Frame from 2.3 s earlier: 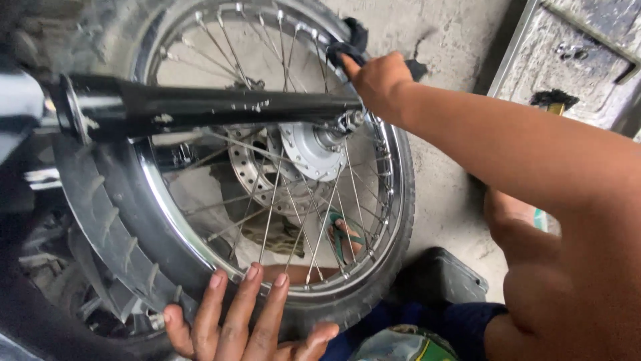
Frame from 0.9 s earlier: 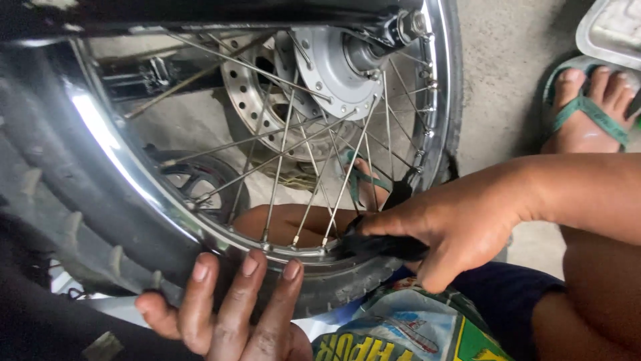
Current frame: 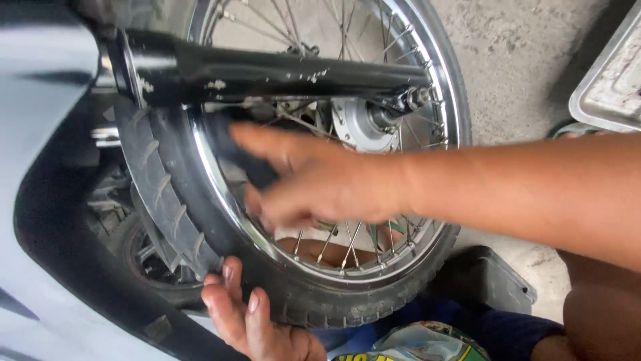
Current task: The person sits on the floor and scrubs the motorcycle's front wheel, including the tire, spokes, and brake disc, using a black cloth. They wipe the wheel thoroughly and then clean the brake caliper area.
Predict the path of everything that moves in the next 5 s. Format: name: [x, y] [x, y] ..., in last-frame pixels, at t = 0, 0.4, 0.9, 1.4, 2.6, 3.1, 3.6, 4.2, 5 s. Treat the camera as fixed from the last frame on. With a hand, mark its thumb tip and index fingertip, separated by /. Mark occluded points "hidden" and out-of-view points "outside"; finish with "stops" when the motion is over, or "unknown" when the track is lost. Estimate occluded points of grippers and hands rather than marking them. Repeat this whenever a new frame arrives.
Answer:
black cleaning cloth: [238, 148] [316, 249] outside hidden hidden [289, 30] outside outside [394, 20]
left hand: [288, 304]/[267, 298] [282, 315]/[268, 313] [288, 297]/[288, 298] [301, 283]/[308, 296] [346, 334]/[310, 289] [354, 327]/[314, 277] [354, 327]/[314, 270] [358, 327]/[314, 267] [359, 329]/[318, 268]
right hand: [275, 223]/[210, 146] [397, 325]/[325, 295] outside [176, 53]/[164, 37] unknown

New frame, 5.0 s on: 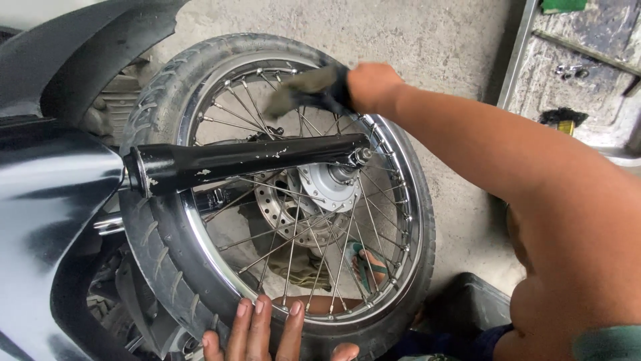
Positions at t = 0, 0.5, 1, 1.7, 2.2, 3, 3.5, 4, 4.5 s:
black cleaning cloth: [319, 90] [401, 136] [384, 214] [314, 176] [302, 175] [298, 170] [316, 192] [314, 177] [396, 122]
left hand: [349, 347]/[299, 300] [344, 345]/[294, 300] [330, 340]/[297, 297] [331, 332]/[297, 291] [325, 333]/[297, 286] [319, 329]/[291, 283] [323, 333]/[294, 287] stops
right hand: [352, 96]/[362, 95] [410, 181]/[413, 181] [405, 269]/[407, 262] [329, 203]/[313, 155] [317, 197]/[320, 180] [339, 199]/[298, 162] [343, 225]/[310, 171] [339, 204]/[316, 160] [412, 136]/[380, 114]

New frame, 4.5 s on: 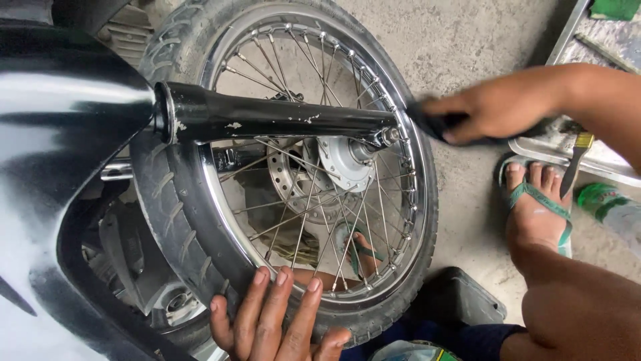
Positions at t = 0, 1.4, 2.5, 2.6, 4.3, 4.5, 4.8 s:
black cleaning cloth: [437, 122] [346, 209] [438, 300] [433, 294] hidden [400, 170] [478, 210]
left hand: [346, 332]/[318, 282] [292, 329]/[257, 311] [288, 318]/[267, 307] [290, 318]/[266, 307] [299, 291]/[294, 301] [300, 305]/[292, 312] [288, 347]/[287, 331]
right hand: [453, 140]/[419, 112] [370, 209]/[355, 192] [431, 282]/[411, 260] [426, 275]/[407, 254] unknown

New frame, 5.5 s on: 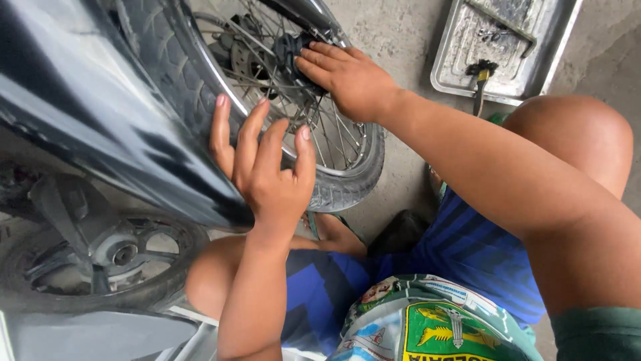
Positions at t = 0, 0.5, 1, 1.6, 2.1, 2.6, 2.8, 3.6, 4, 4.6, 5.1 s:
black cleaning cloth: [298, 60] [350, 114] [361, 153] [338, 162] [356, 151] [309, 122] [284, 60] [286, 18] [304, 31] outside [315, 40]
left hand: [298, 127]/[289, 127] [300, 121]/[284, 122] [304, 124]/[284, 125] [309, 128]/[291, 130] [310, 141]/[296, 129] [308, 145]/[290, 132] [309, 145]/[289, 134] [307, 151]/[278, 141] [309, 152]/[279, 143] [304, 147]/[281, 138] [302, 149]/[276, 141]
right hand: [332, 87]/[301, 57] [373, 137]/[363, 135] [388, 175]/[380, 175] [355, 172]/[344, 167] [346, 144]/[349, 149] [310, 103]/[311, 109] [292, 40]/[292, 39] [281, 45]/[291, 5] [297, 40]/[308, 20] outside [319, 39]/[314, 33]

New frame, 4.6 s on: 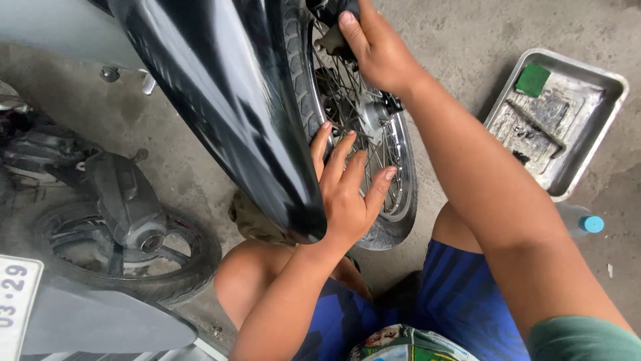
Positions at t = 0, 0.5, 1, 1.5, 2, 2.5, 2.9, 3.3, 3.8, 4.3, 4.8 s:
black cleaning cloth: [335, 25] [391, 89] [394, 98] [392, 102] [392, 95] [398, 107] [398, 113] [400, 121] [402, 134] [390, 114] [375, 96]
right hand: [346, 22]/[344, 17] [395, 89]/[390, 83] [403, 96]/[406, 84] [404, 103]/[399, 94] [396, 108]/[397, 94] [403, 105]/[401, 90] [406, 83]/[401, 82] [407, 76]/[392, 93] [405, 111]/[400, 120] [407, 82]/[391, 85] [377, 77]/[375, 77]

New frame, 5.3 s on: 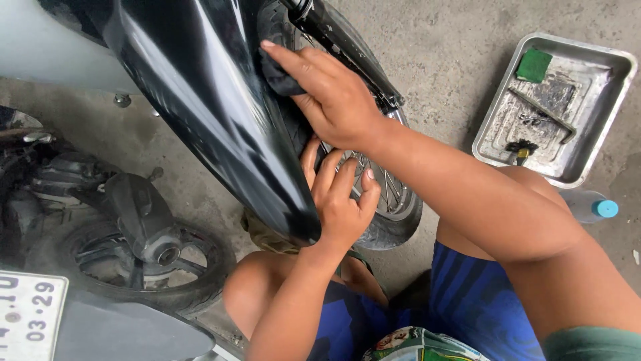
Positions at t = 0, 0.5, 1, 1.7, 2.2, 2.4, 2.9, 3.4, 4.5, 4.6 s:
black cleaning cloth: [280, 72] [260, 30] [265, 24] [316, 48] [339, 59] [316, 35] [327, 26] [322, 33] [375, 85] [384, 82]
right hand: [293, 93]/[269, 46] [291, 50]/[261, 26] [281, 44]/outside [297, 66]/outside [351, 56]/[354, 44] [331, 26]/[328, 27] [300, 23]/[311, 29] [308, 59]/[297, 23] [376, 102]/[387, 80] [387, 102]/[392, 82]

